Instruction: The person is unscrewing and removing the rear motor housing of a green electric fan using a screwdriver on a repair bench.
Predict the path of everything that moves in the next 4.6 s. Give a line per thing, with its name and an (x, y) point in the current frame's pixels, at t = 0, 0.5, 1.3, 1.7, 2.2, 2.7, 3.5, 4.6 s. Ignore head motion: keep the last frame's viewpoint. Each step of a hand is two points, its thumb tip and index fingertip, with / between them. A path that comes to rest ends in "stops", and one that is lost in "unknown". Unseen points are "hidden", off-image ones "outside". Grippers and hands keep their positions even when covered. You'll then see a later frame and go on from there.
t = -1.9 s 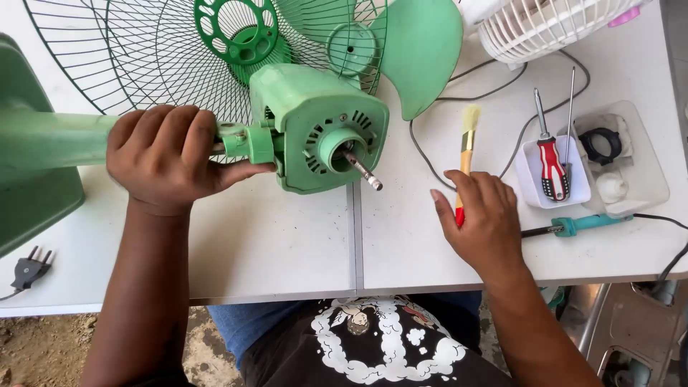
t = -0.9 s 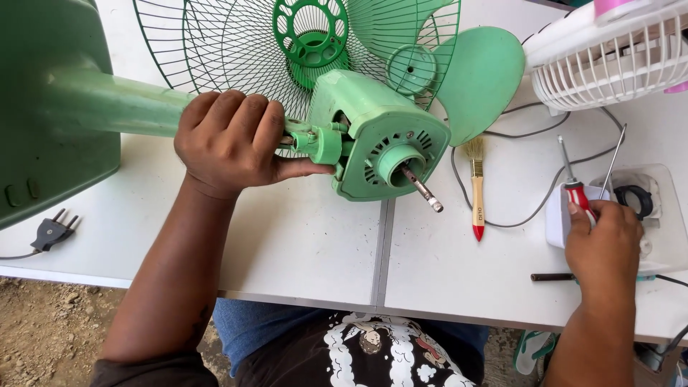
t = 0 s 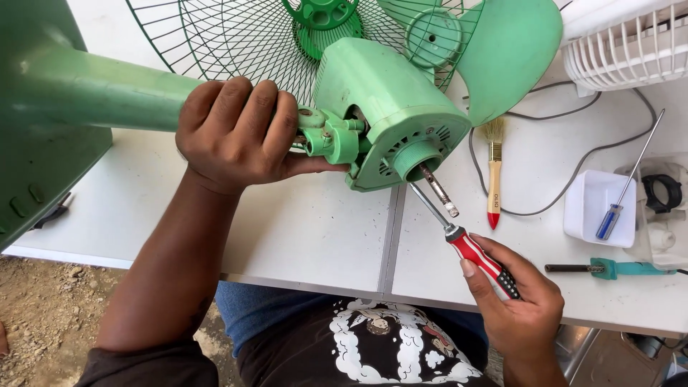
American flag screwdriver: (466, 245) (461, 241) (454, 238) (443, 242) (449, 243) (456, 238) stops
right hand: (463, 271)/(481, 239) (464, 263)/(476, 235) (478, 250)/(466, 251) (470, 258)/(434, 251) (478, 276)/(478, 254) (464, 274)/(501, 255) (519, 284)/(519, 238) (473, 271)/(498, 238)

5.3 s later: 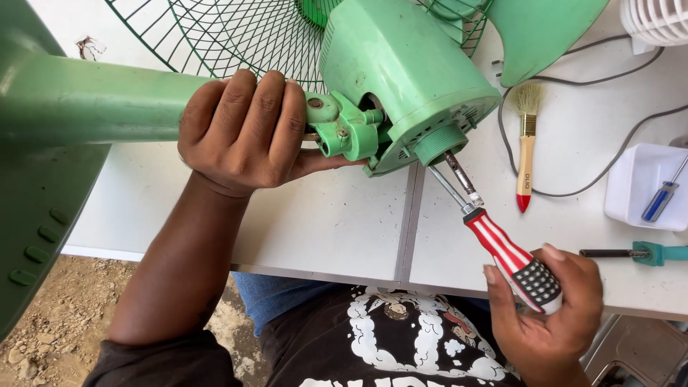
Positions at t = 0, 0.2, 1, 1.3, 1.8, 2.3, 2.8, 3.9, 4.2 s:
left hand: (362, 160)/(291, 94) (357, 161)/(290, 90) (352, 160)/(286, 94) (352, 162)/(289, 93) (357, 161)/(288, 91) (351, 160)/(289, 92) (347, 159)/(288, 91) (354, 160)/(290, 91) (355, 160)/(289, 91)
right hand: (496, 270)/(558, 253) (543, 283)/(546, 225) (501, 275)/(560, 237) (512, 267)/(558, 230) (492, 267)/(565, 223) (508, 261)/(552, 245) (507, 268)/(554, 246) (515, 265)/(532, 233) (526, 256)/(525, 221)

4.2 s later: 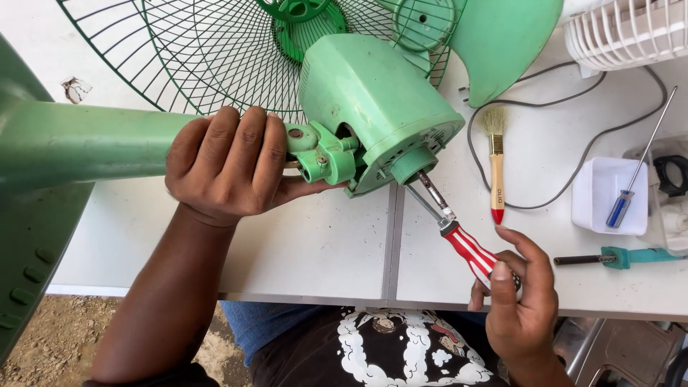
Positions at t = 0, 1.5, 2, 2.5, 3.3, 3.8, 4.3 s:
American flag screwdriver: (460, 241) (449, 242) (443, 251) (442, 254) (466, 255) (440, 202) (444, 202)
right hand: (503, 267)/(500, 234) (447, 260)/(466, 227) (466, 246)/(439, 260) (453, 242)/(420, 275) (442, 241)/(440, 265) (396, 185)/(412, 176) (403, 186)/(420, 177)

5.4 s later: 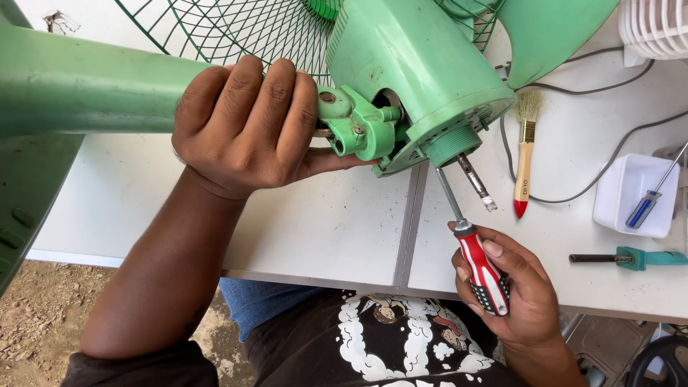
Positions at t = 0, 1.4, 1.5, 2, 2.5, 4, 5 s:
American flag screwdriver: (470, 244) (460, 244) (462, 246) (457, 251) (464, 245) (670, 202) (563, 215)
right hand: (490, 246)/(453, 229) (473, 245)/(450, 248) (481, 237)/(446, 278) (469, 253)/(440, 268) (449, 262)/(445, 255) (642, 192)/(673, 169) (553, 235)/(595, 209)

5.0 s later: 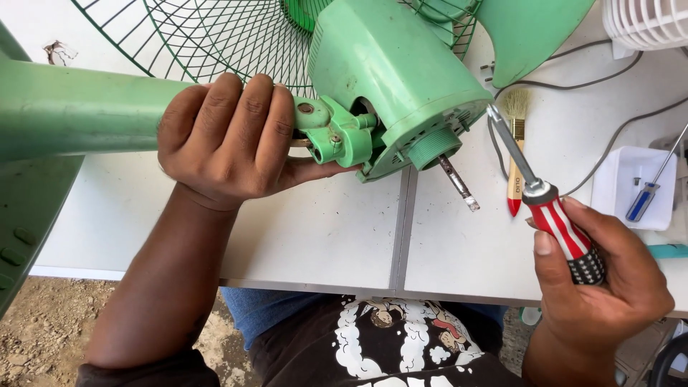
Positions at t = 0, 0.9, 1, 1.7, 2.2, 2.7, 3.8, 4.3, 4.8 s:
American flag screwdriver: (548, 213) (522, 213) (524, 214) (529, 213) (543, 208) (539, 206) (543, 205) (547, 199) (546, 206)
right hand: (539, 233)/(579, 205) (520, 233)/(548, 201) (522, 234)/(550, 202) (525, 237)/(552, 207) (552, 260)/(634, 243) (564, 277)/(578, 268) (626, 293)/(619, 249) (630, 261)/(667, 229) (558, 253)/(576, 275)

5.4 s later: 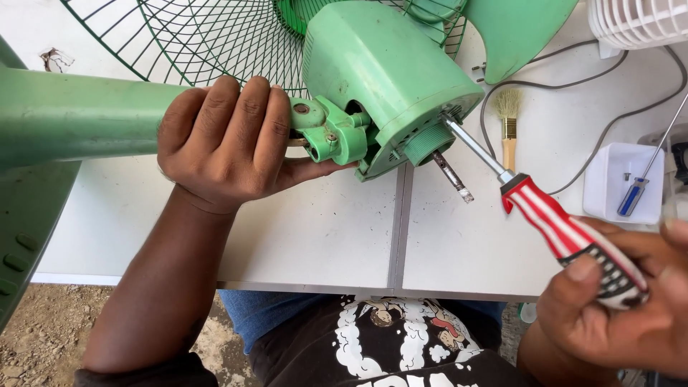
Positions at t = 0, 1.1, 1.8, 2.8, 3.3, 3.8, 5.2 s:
American flag screwdriver: (532, 204) (534, 207) (549, 193) (533, 209) (535, 210) (540, 200) (541, 199)
right hand: (599, 268)/(644, 244) (571, 260)/(635, 247) (569, 261)/(635, 246) (534, 268)/(610, 230) (556, 258)/(595, 228) (628, 264)/(622, 216) (649, 246)/(596, 222)

